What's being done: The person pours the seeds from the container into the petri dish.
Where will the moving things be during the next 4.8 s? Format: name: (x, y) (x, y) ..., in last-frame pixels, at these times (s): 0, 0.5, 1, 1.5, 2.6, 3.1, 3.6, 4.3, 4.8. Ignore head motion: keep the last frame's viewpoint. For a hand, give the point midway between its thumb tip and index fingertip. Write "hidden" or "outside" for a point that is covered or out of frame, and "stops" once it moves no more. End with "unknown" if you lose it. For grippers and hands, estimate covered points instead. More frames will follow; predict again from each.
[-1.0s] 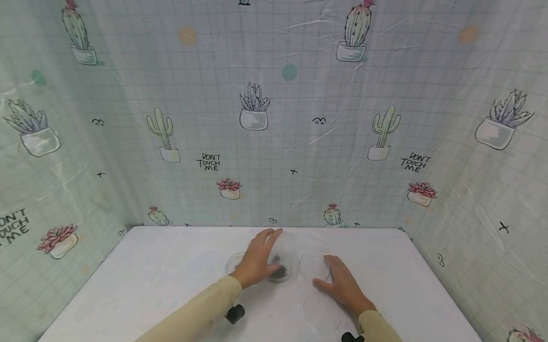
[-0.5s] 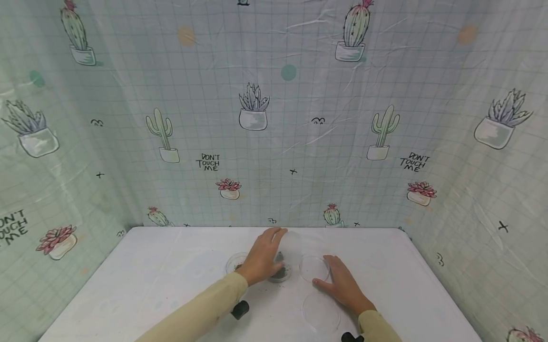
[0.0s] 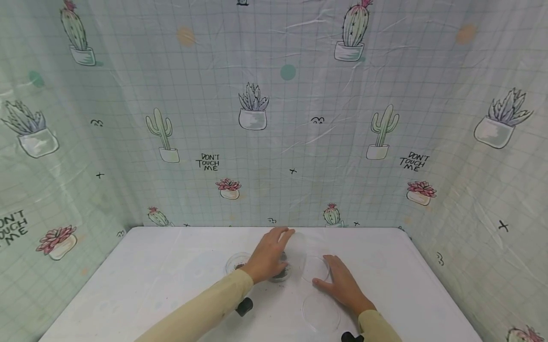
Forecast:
clear plastic container: (292, 251) (298, 253) (303, 254) (306, 256) (310, 256) (308, 254) (305, 251) (302, 249) (295, 249)
left hand: (290, 248) (295, 248) (298, 248) (305, 250) (312, 247) (308, 246) (303, 245) (297, 245) (289, 245)

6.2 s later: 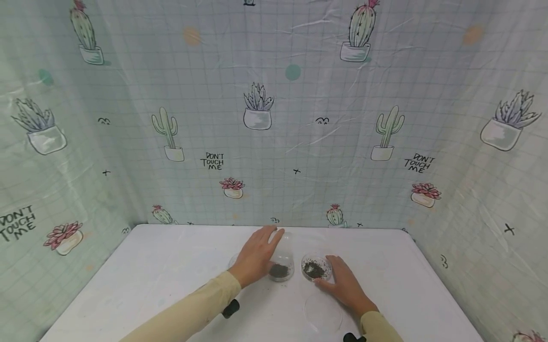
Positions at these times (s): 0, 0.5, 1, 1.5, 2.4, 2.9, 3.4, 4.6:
clear plastic container: (280, 249) (273, 249) (265, 250) (255, 251) (239, 252) (229, 253) (219, 255) (208, 259)
left hand: (277, 247) (269, 247) (262, 247) (252, 247) (237, 250) (226, 251) (217, 253) (199, 259)

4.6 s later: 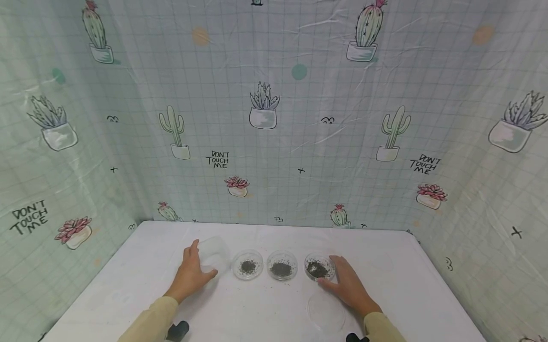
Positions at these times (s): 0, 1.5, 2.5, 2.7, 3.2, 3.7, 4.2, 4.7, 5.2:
clear petri dish lid: (327, 313) (327, 313) (327, 313) (327, 313) (327, 313) (327, 313) (325, 313) (309, 317) (294, 312)
left hand: (204, 256) (248, 253) (272, 263) (277, 267) (287, 278) (299, 296) (309, 318) (303, 327) (293, 322)

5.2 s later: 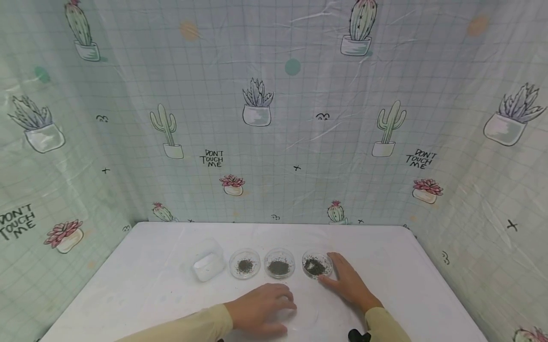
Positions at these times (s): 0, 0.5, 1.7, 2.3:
clear petri dish lid: (292, 311) (302, 305) (315, 267) (317, 266)
left hand: (291, 321) (306, 314) (313, 273) (321, 268)
right hand: (322, 266) (322, 266) (331, 262) (337, 262)

